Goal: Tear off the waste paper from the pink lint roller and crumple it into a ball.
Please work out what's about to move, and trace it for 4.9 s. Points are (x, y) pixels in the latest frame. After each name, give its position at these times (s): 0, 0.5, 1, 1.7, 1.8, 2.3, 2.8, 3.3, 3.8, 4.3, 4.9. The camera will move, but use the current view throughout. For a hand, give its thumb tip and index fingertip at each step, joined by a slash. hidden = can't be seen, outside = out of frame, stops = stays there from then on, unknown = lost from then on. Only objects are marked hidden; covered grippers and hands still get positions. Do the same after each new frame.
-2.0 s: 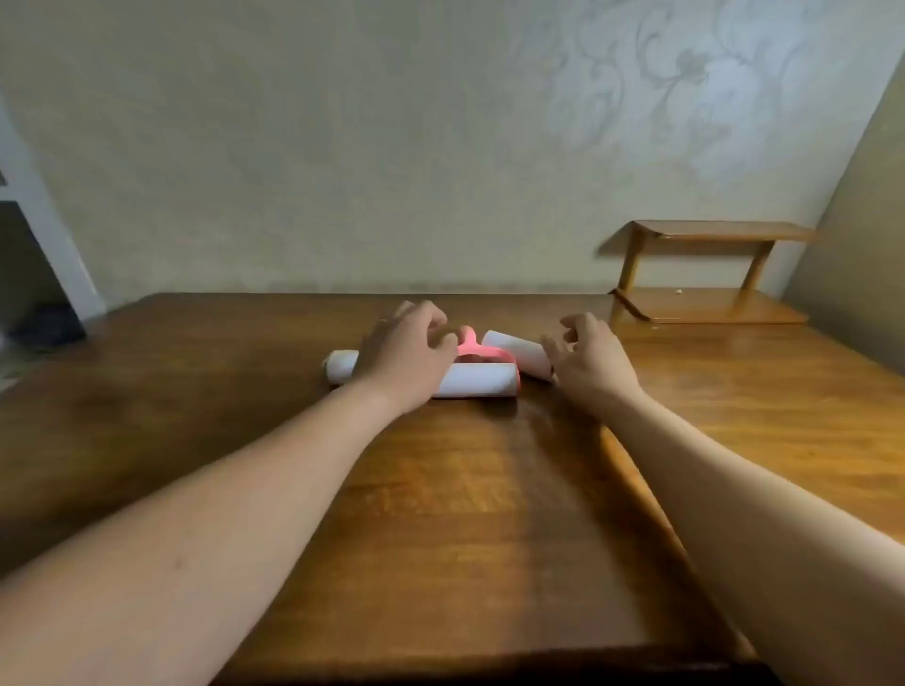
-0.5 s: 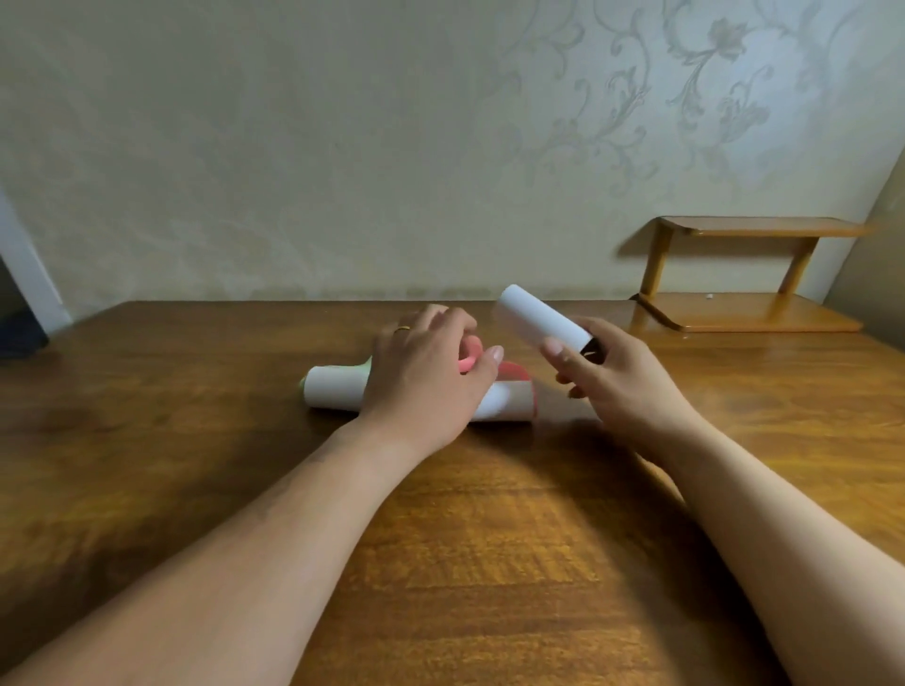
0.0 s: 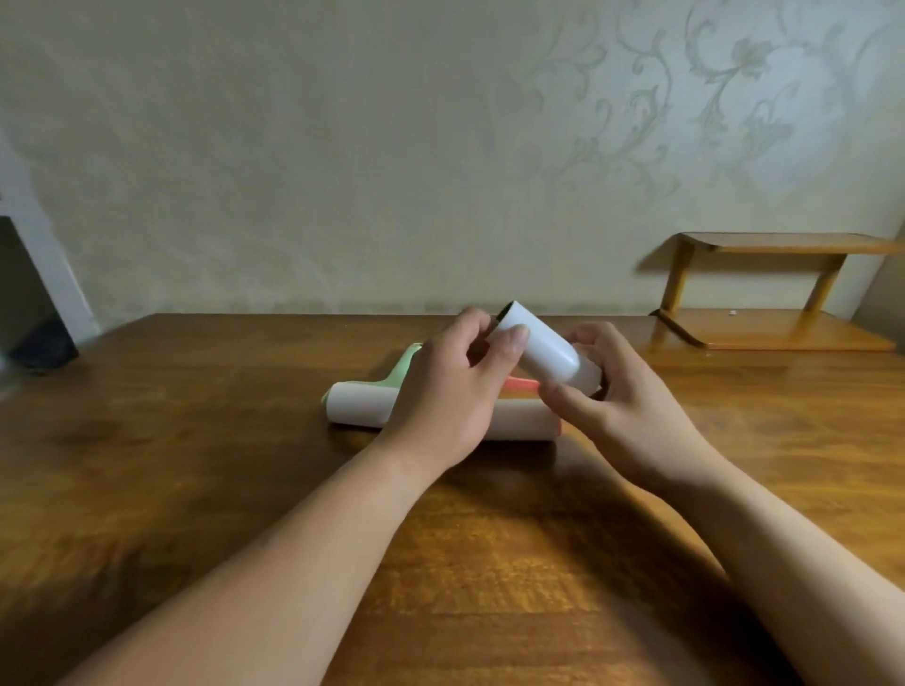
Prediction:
white lint roller refill roll: (546, 349) (559, 336) (553, 354) (551, 359) (551, 358) (555, 350) (555, 341) (555, 340) (564, 329) (553, 339) (529, 381)
white sticky paper sheet: hidden hidden hidden hidden hidden hidden hidden (490, 322) (490, 324) (475, 348) (487, 322)
left hand: (518, 330)/(505, 359) (493, 312)/(524, 328) (497, 323)/(513, 367) (494, 338)/(493, 381) (493, 338)/(494, 382) (496, 322)/(509, 351) (496, 332)/(487, 324) (493, 332)/(498, 332) (455, 336)/(465, 327) (437, 279)/(443, 321) (481, 328)/(496, 343)
right hand: (541, 388)/(555, 345) (555, 366)/(543, 342) (541, 386)/(544, 346) (542, 392)/(541, 353) (541, 392)/(543, 353) (542, 381)/(545, 348) (538, 373)/(558, 326) (539, 379)/(564, 315) (587, 328)/(548, 341) (565, 372)/(544, 334) (549, 401)/(544, 359)

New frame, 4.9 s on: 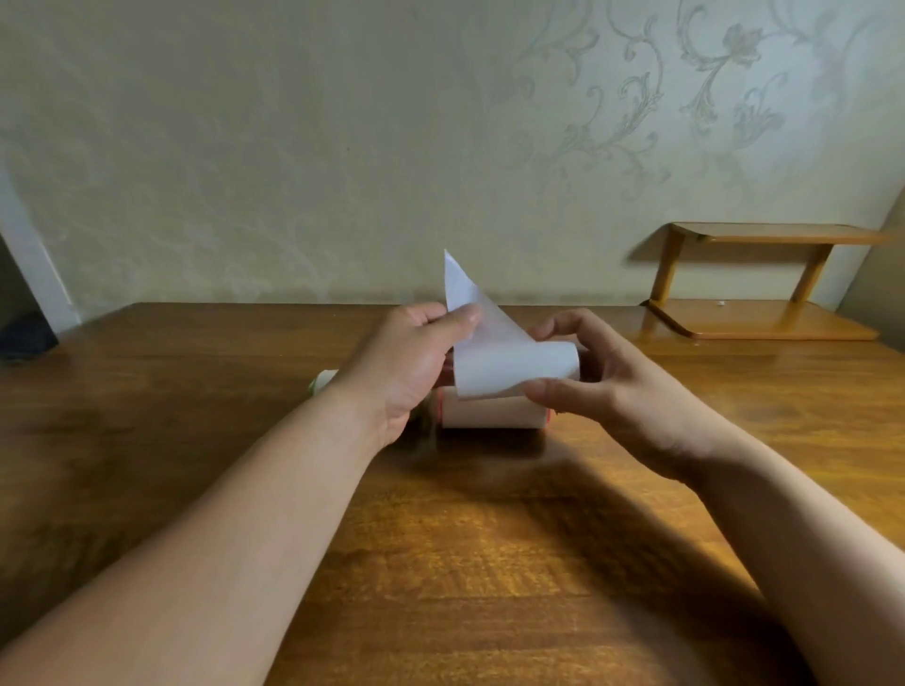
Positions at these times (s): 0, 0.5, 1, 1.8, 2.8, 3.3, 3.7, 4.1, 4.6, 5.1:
white lint roller refill roll: (518, 368) (503, 361) (607, 363) (603, 356) (597, 349) (568, 376) (521, 455) stops
white sticky paper sheet: (477, 308) (465, 302) (526, 309) (468, 294) (530, 432) (465, 330) (452, 344) (536, 378) (595, 380) (591, 400)
left hand: (471, 315)/(485, 330) (427, 273)/(446, 294) (444, 317)/(467, 306) (386, 292)/(403, 280) (465, 329)/(494, 325) (380, 311)/(406, 314) (365, 321)/(396, 299) (498, 328)/(523, 309) (487, 338)/(495, 339) (497, 353)/(503, 360)
right hand: (537, 387)/(533, 345) (529, 368)/(510, 360) (598, 295)/(574, 326) (563, 323)/(570, 339) (581, 326)/(587, 340) (551, 370)/(551, 364) (508, 491)/(491, 417) (521, 358)/(519, 349) (603, 367)/(598, 374) (581, 391)/(585, 381)

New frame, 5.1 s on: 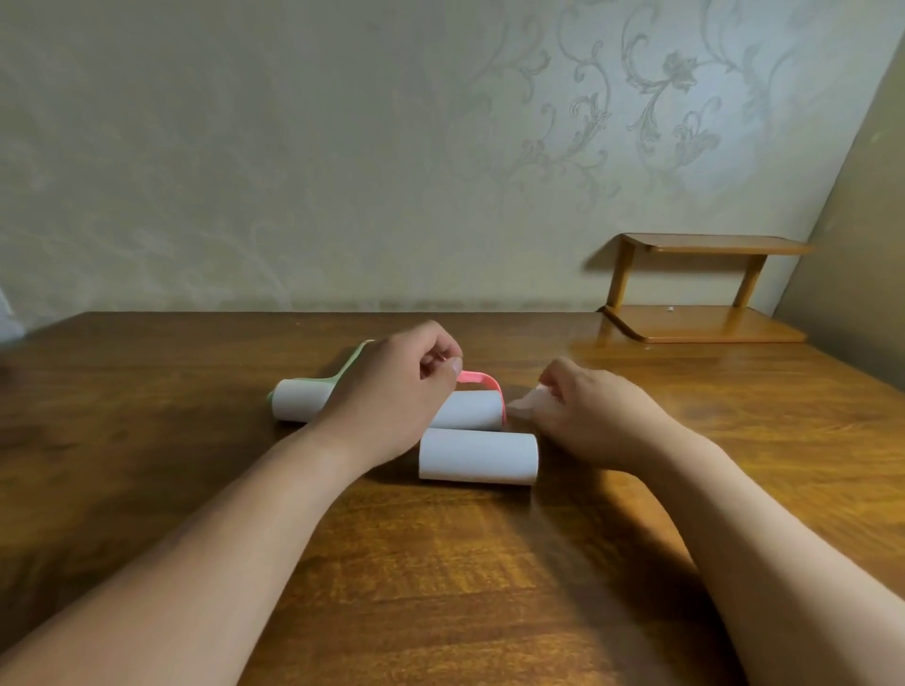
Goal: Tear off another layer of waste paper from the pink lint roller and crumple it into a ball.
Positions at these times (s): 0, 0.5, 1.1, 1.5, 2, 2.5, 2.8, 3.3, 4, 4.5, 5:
pink lint roller: (467, 407) (467, 407) (465, 405) (447, 312) (440, 301) (466, 300) (486, 298) (492, 300) (492, 310) (502, 319) (498, 315)
left hand: (454, 359)/(459, 366) (455, 375)/(471, 375) (463, 404)/(473, 379) (426, 286)/(442, 315) (418, 274)/(446, 280) (473, 303)/(470, 275) (454, 296)/(452, 274) (460, 309)/(448, 293) (460, 279)/(471, 302) (486, 287)/(475, 256) (458, 294)/(455, 260)
right hand: (536, 395)/(541, 385) (565, 339)/(564, 323) (518, 357)/(507, 360) (518, 347)/(511, 347) (494, 331)/(503, 314) (482, 351)/(485, 292) (496, 350)/(537, 266) (519, 322)/(514, 282) (518, 321)/(498, 288) (501, 317)/(514, 278) (476, 350)/(499, 267)

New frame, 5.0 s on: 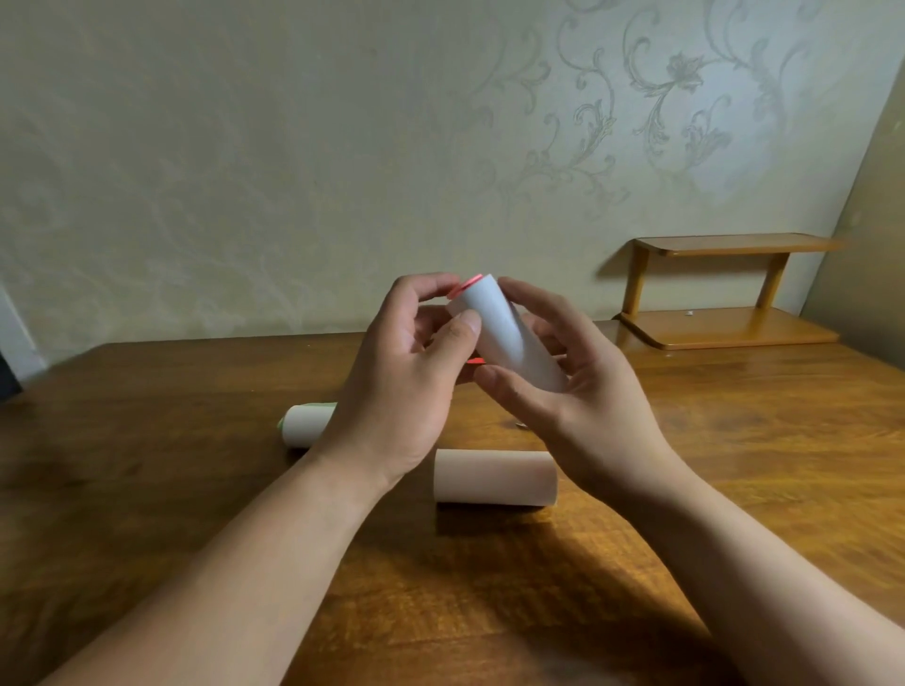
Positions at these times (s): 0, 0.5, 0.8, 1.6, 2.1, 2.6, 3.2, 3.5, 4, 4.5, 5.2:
pink lint roller: (508, 335) (505, 342) (503, 345) (505, 344) (505, 336) (485, 352) (504, 327) (458, 330) (458, 337) (428, 345) (412, 324)
white sticky paper sheet: hidden hidden hidden hidden hidden hidden hidden (509, 346) (517, 331) (501, 346) (477, 336)
left hand: (466, 313)/(461, 278) (459, 307)/(453, 286) (449, 318)/(449, 294) (467, 299)/(440, 313) (461, 312)/(454, 331) (485, 324)/(456, 302) (476, 303)/(498, 334) (442, 295)/(439, 303) (449, 304)/(455, 310) (453, 311)/(441, 313) (426, 289)/(424, 290)
right hand: (487, 371)/(507, 284) (501, 384)/(494, 298) (505, 385)/(485, 305) (496, 385)/(494, 294) (486, 372)/(507, 286) (477, 357)/(504, 306) (516, 344)/(494, 330) (491, 363)/(515, 319) (534, 330)/(516, 347) (508, 351)/(524, 358) (522, 342)/(527, 346)

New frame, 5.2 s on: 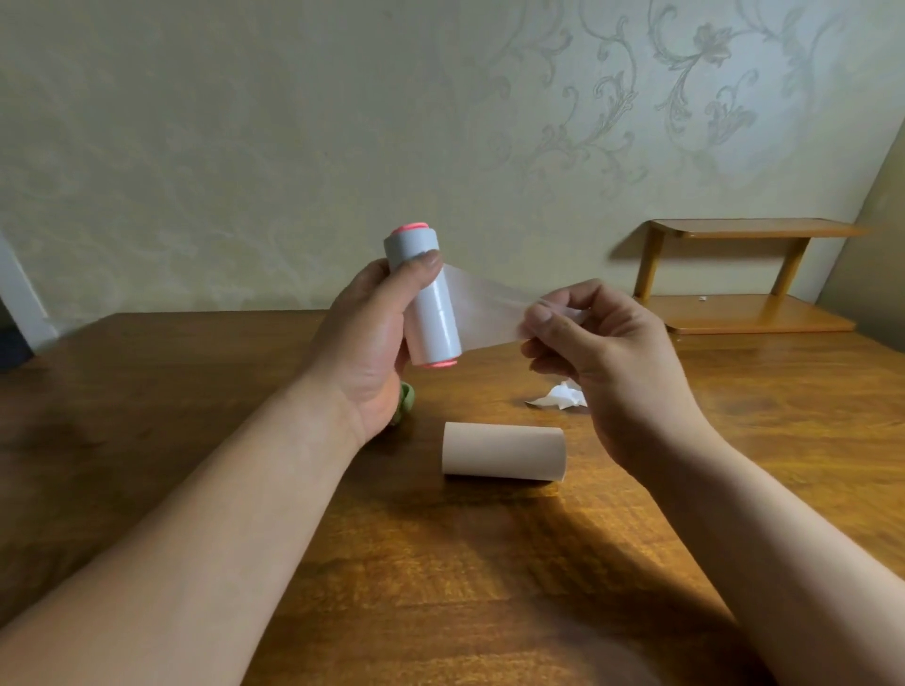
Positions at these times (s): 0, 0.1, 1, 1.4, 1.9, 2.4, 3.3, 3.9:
pink lint roller: (424, 296) (420, 293) (433, 290) (407, 294) (403, 294) (417, 314) (400, 307) (416, 317)
white sticky paper sheet: (491, 308) (485, 305) (518, 264) (526, 270) (548, 278) (559, 280) (625, 291) (565, 370)
left hand: (440, 260)/(438, 261) (432, 252)/(435, 258) (400, 253)/(431, 272) (388, 254)/(419, 270) (389, 248)/(421, 267) (437, 276)/(442, 282) (410, 251)/(431, 278) (425, 260)/(447, 291)
right hand: (536, 316)/(541, 320) (535, 314)/(537, 319) (599, 280)/(604, 279) (619, 285)/(625, 283) (637, 291)/(664, 291) (657, 283)/(683, 281) (704, 292)/(704, 270) (585, 358)/(575, 380)

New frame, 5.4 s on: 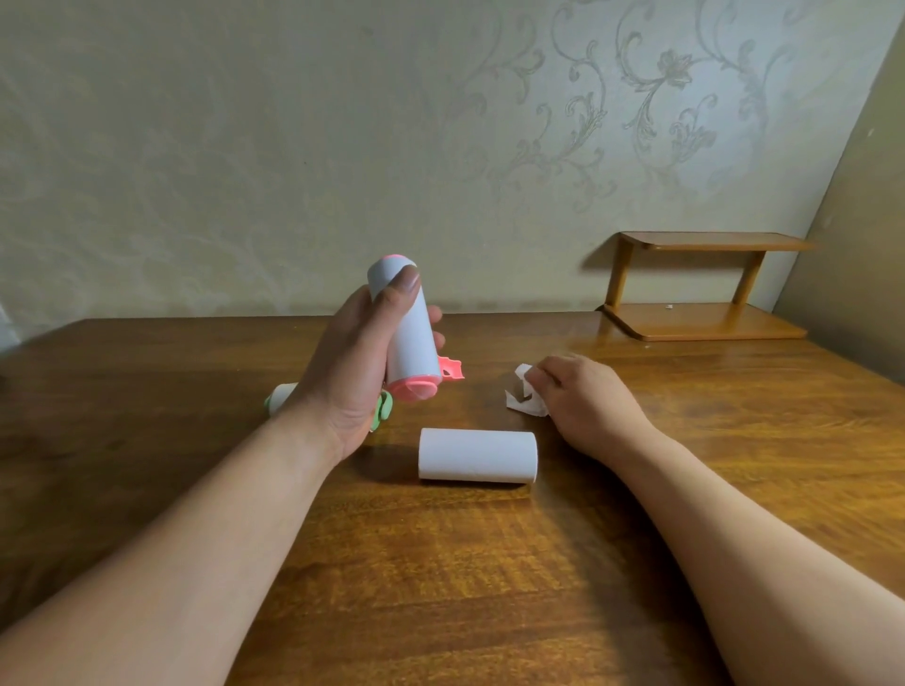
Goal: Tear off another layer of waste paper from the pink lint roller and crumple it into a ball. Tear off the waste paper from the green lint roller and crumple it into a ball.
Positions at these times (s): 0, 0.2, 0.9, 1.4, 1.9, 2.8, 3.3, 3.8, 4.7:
pink lint roller: (404, 327) (415, 333) (478, 384) (454, 401) stops
green lint roller: (286, 400) (286, 400) (286, 400) (286, 400) (345, 410) (362, 271) (414, 268) (400, 281) (401, 392)
white sticky paper sheet: (529, 379) (531, 380) (564, 375) (564, 375) (564, 375) (564, 375) (564, 375) (564, 375) hidden
left hand: (407, 273)/(419, 278) (416, 282)/(426, 284) (497, 411)/(485, 380) (501, 389)/(488, 368) (360, 436)/(372, 372) (362, 236)/(363, 239) (389, 258)/(438, 252) (411, 281)/(396, 263) (430, 357)/(421, 329)
right hand: (536, 371)/(531, 389) (541, 387)/(532, 388) (564, 336)/(559, 348) (560, 337)/(556, 353) (522, 350)/(515, 348) (476, 295)/(488, 268) (401, 332)/(420, 269) (412, 339)/(415, 295) (443, 321)/(441, 343)

